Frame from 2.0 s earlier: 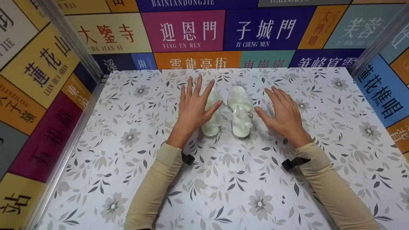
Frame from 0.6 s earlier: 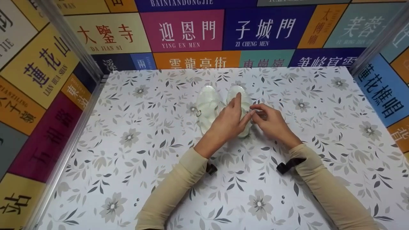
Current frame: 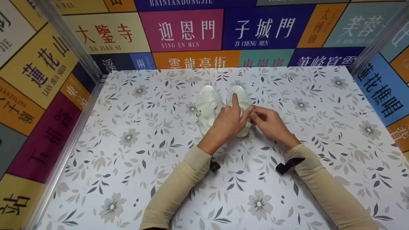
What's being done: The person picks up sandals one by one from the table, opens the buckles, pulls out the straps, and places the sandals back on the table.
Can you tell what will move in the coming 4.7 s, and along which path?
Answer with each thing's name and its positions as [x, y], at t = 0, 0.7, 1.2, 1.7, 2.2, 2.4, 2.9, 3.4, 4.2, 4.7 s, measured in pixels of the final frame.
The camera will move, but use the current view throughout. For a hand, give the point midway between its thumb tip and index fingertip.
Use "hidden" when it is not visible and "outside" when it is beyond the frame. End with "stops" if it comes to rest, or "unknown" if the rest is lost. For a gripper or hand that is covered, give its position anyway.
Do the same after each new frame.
pale green buckled sandal: [240, 111] [240, 110] [240, 110] [237, 113] [236, 124] [236, 128] [235, 130] stops
left hand: [247, 98] [250, 101] [251, 99] [249, 106] [249, 120] [249, 124] [248, 129] [252, 137] stops
right hand: [253, 113] [253, 109] [255, 111] [253, 117] [252, 128] [252, 131] [250, 133] [251, 134] [254, 140] [253, 139]

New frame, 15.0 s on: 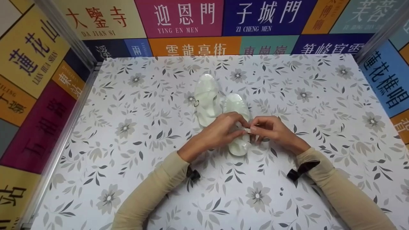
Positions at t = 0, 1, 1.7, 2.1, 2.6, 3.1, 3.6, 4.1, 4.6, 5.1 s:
left hand: [250, 126] [251, 126] [251, 126] [252, 126] [252, 126] [252, 126] [252, 126] [251, 125] [250, 124] [249, 118]

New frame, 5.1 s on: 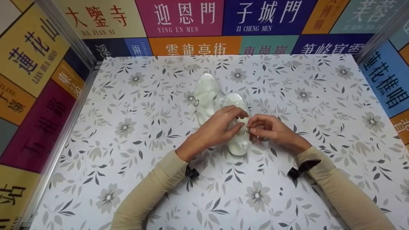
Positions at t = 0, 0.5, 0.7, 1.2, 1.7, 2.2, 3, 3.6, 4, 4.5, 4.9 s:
pale green buckled sandal: [236, 123] [238, 123] [238, 123] [238, 123] [238, 123] [245, 114] [243, 98] stops
left hand: [249, 118] [242, 109] [241, 107] [236, 118] [240, 119] [247, 112] [246, 100] [251, 96] [234, 82] [206, 90] [205, 96]
right hand: [253, 127] [253, 125] [253, 124] [252, 123] [251, 123] [257, 115] [257, 98] [261, 95] [252, 81] [225, 100] [218, 105]

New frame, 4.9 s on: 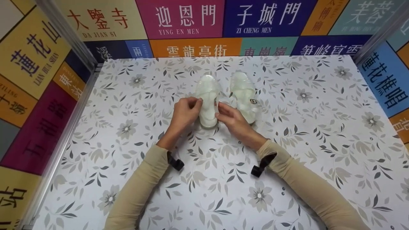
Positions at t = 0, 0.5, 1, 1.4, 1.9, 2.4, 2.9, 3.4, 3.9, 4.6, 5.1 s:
pale green buckled sandal: [208, 102] [211, 105] [221, 117] [223, 121] stops
left hand: [206, 97] [211, 102] [221, 115] [218, 119] [216, 120] [216, 123] [216, 120] [220, 123] stops
right hand: [219, 105] [224, 110] [235, 125] [237, 125] [221, 114] [219, 123] [220, 125] [220, 123] [223, 123] stops

